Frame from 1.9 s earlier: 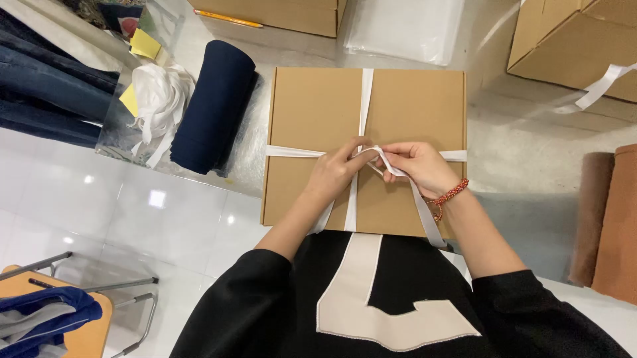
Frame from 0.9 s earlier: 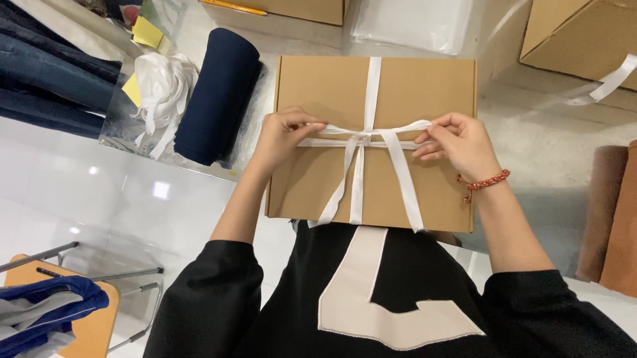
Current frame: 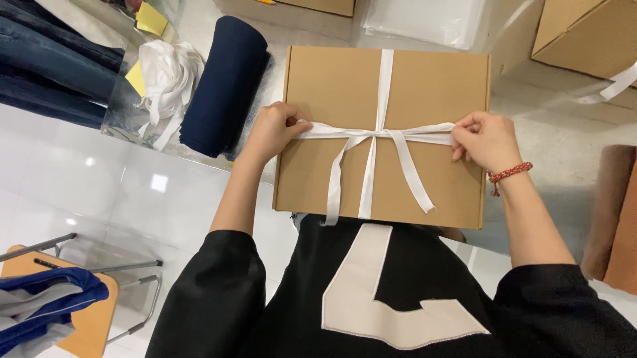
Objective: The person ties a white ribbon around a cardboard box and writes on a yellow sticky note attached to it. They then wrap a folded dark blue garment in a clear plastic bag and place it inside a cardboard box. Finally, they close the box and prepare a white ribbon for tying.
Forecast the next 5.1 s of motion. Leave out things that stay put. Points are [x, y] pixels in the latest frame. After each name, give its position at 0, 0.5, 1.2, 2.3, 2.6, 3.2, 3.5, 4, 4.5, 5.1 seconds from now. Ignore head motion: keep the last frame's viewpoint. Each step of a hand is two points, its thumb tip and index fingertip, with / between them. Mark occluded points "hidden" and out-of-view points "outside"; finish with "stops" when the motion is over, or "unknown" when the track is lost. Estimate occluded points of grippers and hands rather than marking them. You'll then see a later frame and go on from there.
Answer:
white ribbon: [377, 133] [383, 135] [379, 140] [377, 141] [378, 143] [381, 139] [379, 143] [367, 142] stops
yellow pencil: [265, 1] [265, 1] [265, 1] [265, 1] [265, 1] [265, 1] [265, 1] [265, 1] [265, 1] [241, 2]
left hand: [307, 126]/[304, 125] [412, 184]/[407, 179] [294, 107]/[297, 93] [351, 157]/[357, 154] [351, 170]/[354, 174] [396, 172]/[398, 167] [423, 181]/[435, 164] [249, 122]/[253, 113] [192, 117]/[194, 109] [143, 106]/[144, 96]
right hand: [455, 134]/[455, 133] [398, 67]/[392, 53] [405, 187]/[412, 170] [421, 76]/[423, 67] [425, 90]/[427, 75] [426, 114]/[429, 86] [437, 103]/[443, 78] [403, 77]/[403, 57] [275, 68]/[270, 54] [243, 21]/[246, 7]

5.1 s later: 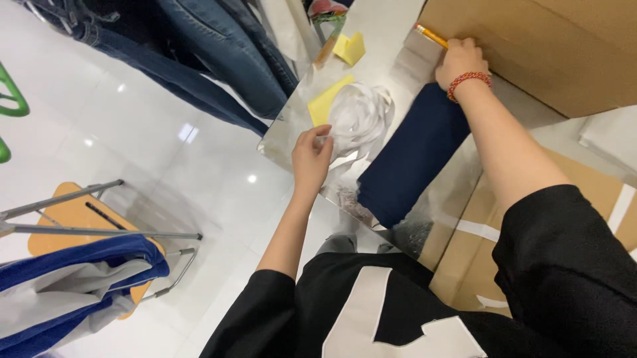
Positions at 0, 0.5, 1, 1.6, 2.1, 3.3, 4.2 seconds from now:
yellow pencil: [444, 42] [446, 47] [471, 132] outside outside outside outside
yellow sticky note: [326, 101] [328, 97] [455, 96] outside outside outside outside
left hand: [328, 140]/[331, 128] [322, 116]/[319, 112] [454, 123]/[471, 108] outside outside outside outside
right hand: [444, 67]/[451, 51] [441, 47]/[434, 50] [461, 129]/[458, 124] outside outside outside outside

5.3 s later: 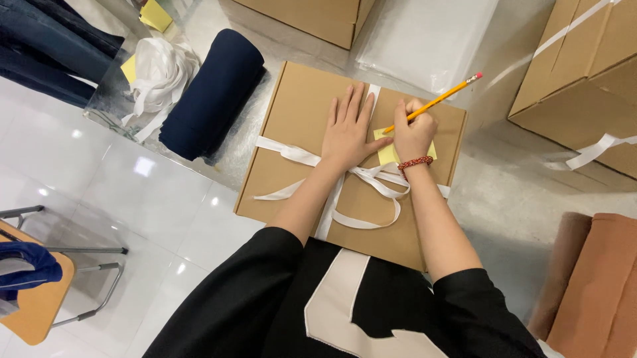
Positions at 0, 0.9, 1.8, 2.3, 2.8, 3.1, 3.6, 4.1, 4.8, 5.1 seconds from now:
yellow pencil: [432, 103] [440, 104] [447, 104] [448, 104] [451, 103] [459, 100] [456, 101] [457, 102] [464, 104] [466, 107]
right hand: [402, 101]/[402, 119] [412, 103]/[412, 122] [415, 101]/[413, 119] [417, 102]/[414, 121] [420, 102]/[419, 121] [425, 98]/[423, 117] [424, 100]/[422, 119] [426, 105]/[426, 120] [432, 104]/[432, 121] [436, 103]/[435, 121]

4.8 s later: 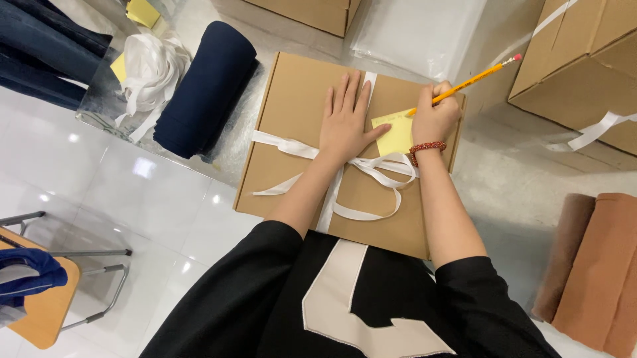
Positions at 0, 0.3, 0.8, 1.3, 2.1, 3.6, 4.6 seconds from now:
yellow pencil: [464, 86] [466, 89] [471, 91] [444, 88] [428, 86] [438, 85] [444, 88]
right hand: [431, 87]/[431, 105] [435, 86]/[434, 104] [441, 86]/[439, 104] [409, 88]/[410, 108] [397, 92]/[401, 111] [407, 92]/[415, 111] [413, 94]/[418, 112]

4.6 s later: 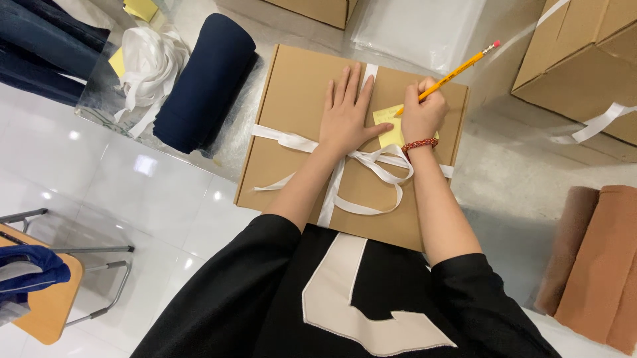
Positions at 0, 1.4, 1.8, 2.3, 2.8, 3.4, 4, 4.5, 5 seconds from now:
yellow pencil: [447, 79] [450, 121] [444, 119] [427, 118] [419, 117] [401, 98] [437, 108] stops
yellow sticky note: [394, 125] [405, 113] [398, 114] [390, 118] [386, 119] [382, 121] [392, 121] stops
left hand: [392, 125]/[371, 75] [380, 106]/[355, 63] [356, 88]/[351, 62] [354, 89]/[356, 66] [363, 114]/[375, 93] [363, 115]/[368, 76] [374, 122]/[383, 98] [378, 127]/[384, 99] [379, 127]/[383, 98]
right hand: [415, 86]/[420, 104] [440, 94]/[441, 99] [433, 95]/[433, 100] [419, 95]/[421, 98] [407, 94]/[418, 101] [375, 92]/[407, 81] [420, 96]/[444, 86] [410, 101]/[443, 86] [407, 117]/[443, 85]

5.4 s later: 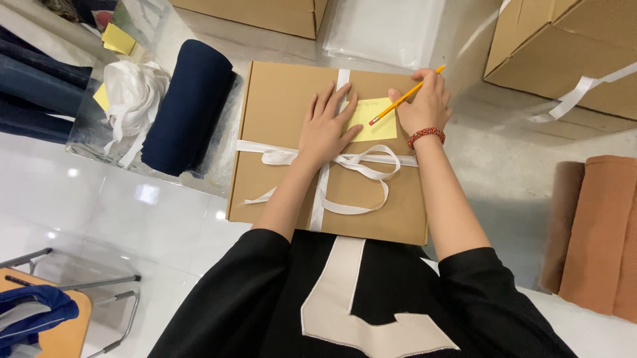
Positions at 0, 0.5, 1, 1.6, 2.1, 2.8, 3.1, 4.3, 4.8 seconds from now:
flat cardboard box: [331, 152] [331, 152] [331, 152] [331, 152] [331, 152] [338, 146] [335, 152] [374, 195] outside
white ribbon: [335, 159] [335, 159] [335, 159] [335, 159] [335, 159] [335, 159] [333, 151] [379, 175] outside
yellow pencil: [407, 95] [404, 66] [312, 65] [235, 43] [237, 26] stops
yellow sticky note: [372, 119] [367, 114] [367, 114] [367, 114] [367, 114] [367, 114] [370, 114] [427, 140] outside
left hand: [361, 127]/[358, 96] [362, 122]/[352, 96] [323, 61]/[326, 71] [252, 42]/[247, 48] [255, 28]/[242, 33] [246, 163]/[248, 148] [241, 170]/[248, 152] [252, 209]/[262, 194] [385, 128]/[395, 59]
right hand: [391, 94]/[414, 81] [408, 86]/[421, 72] [335, 95]/[329, 61] [343, 106]/[352, 69] [348, 91]/[354, 61] [365, 59]/[361, 47] [390, 69]/[389, 56] [507, 262]/[505, 245] outside

